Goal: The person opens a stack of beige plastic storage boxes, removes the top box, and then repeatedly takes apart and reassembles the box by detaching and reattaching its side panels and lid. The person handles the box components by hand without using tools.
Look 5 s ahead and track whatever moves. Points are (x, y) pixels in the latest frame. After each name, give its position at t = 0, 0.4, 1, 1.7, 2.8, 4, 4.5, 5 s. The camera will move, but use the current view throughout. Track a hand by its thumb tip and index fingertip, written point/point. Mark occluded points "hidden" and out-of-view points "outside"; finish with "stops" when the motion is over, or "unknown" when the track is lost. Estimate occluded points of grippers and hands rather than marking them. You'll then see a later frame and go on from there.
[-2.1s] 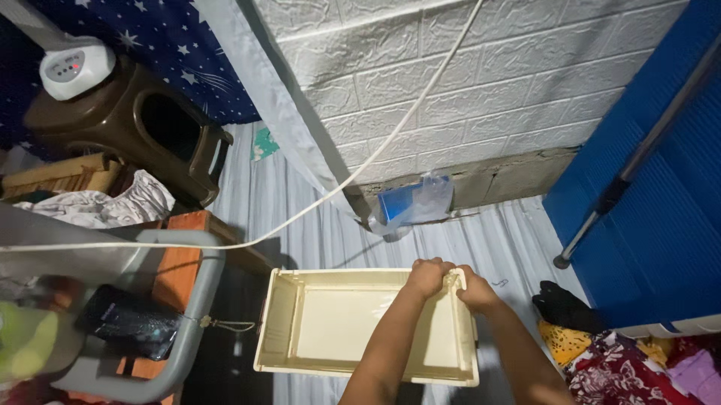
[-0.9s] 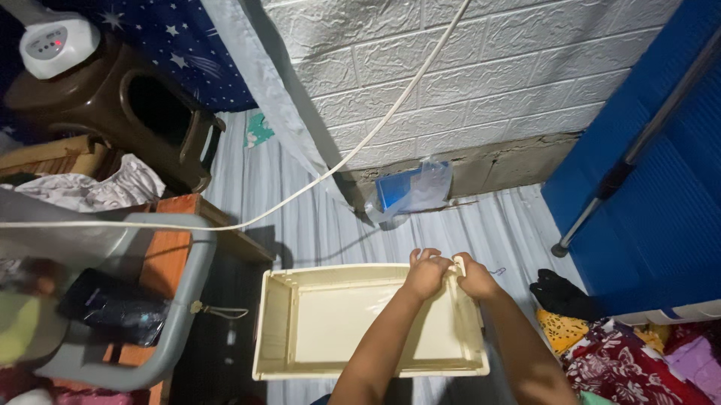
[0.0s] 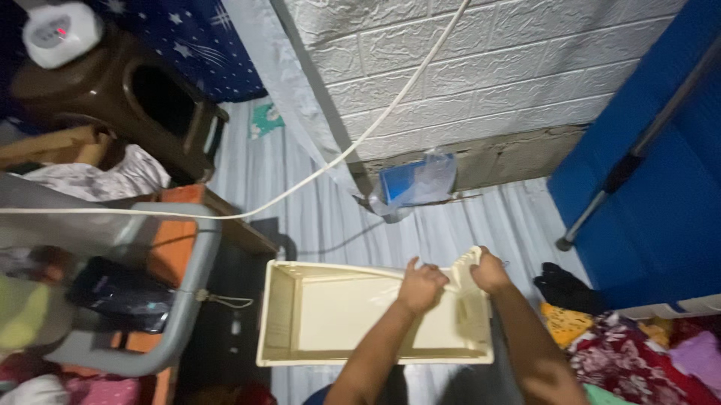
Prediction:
beige foldable plastic storage box: (375, 312) (375, 312) (375, 316) (374, 317) (356, 292) (347, 289) stops
left hand: (437, 288)/(444, 281) (434, 331)/(444, 310) (475, 348)/(469, 329) (451, 391)/(469, 372) (452, 312)/(454, 290) (443, 294)/(439, 286) (442, 293)/(438, 284) (445, 292)/(443, 280)
right hand: (472, 267)/(476, 254) (467, 264)/(472, 248) (470, 273)/(472, 252) (474, 285)/(476, 277) (461, 270)/(464, 272) (447, 296)/(434, 259) (441, 296)/(432, 259) (434, 293)/(446, 281)

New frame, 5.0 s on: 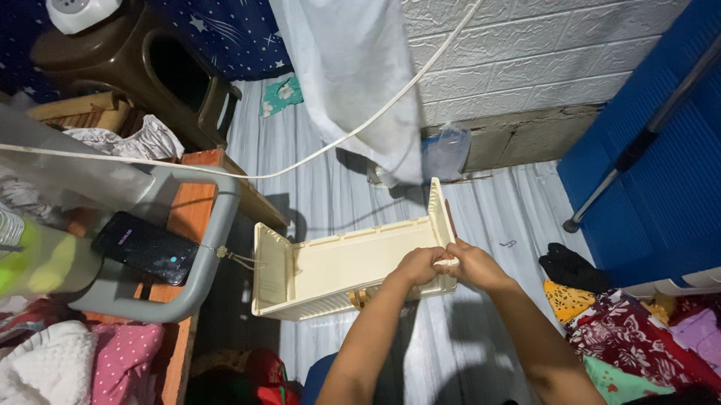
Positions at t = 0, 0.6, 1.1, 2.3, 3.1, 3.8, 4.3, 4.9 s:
beige foldable plastic storage box: (354, 263) (357, 263) (383, 250) (393, 252) (394, 251) (398, 251) (398, 254) (420, 248)
left hand: (449, 271)/(447, 260) (439, 277)/(442, 262) (381, 290)/(382, 280) (382, 288)/(381, 281) (386, 286)/(385, 280) (389, 286)/(384, 279) (327, 291)/(327, 273) (331, 288)/(322, 270)
right hand: (438, 270)/(450, 259) (456, 272)/(452, 256) (441, 275)/(438, 240) (409, 285)/(410, 275) (402, 293)/(406, 275) (401, 287)/(411, 275) (379, 296)/(383, 274) (327, 305)/(320, 295)

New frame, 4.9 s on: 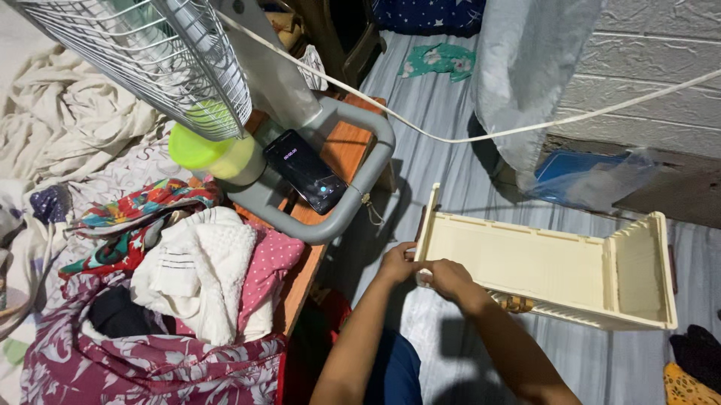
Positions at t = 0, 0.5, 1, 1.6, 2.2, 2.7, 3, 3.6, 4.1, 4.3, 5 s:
beige foldable plastic storage box: (539, 266) (539, 264) (544, 267) (539, 265) (544, 265) (548, 274) (555, 268) (540, 265) (549, 262) (537, 263) (491, 252)
left hand: (423, 265)/(418, 245) (419, 260)/(418, 244) (422, 260)/(423, 243) (421, 252)/(419, 245) (424, 258)/(424, 246) (414, 266)/(416, 252) (423, 257)/(423, 244) (412, 243)/(417, 228) (439, 245)/(431, 218) (509, 266)/(511, 244) (595, 318)/(596, 314)
right hand: (421, 280)/(416, 268) (420, 277)/(420, 266) (421, 277)/(429, 271) (422, 276)/(431, 273) (425, 276)/(430, 268) (436, 274)/(444, 266) (461, 283)/(463, 268) (474, 302)/(470, 292) (503, 274)/(510, 259) (606, 266)/(617, 255) (605, 305)/(607, 296)

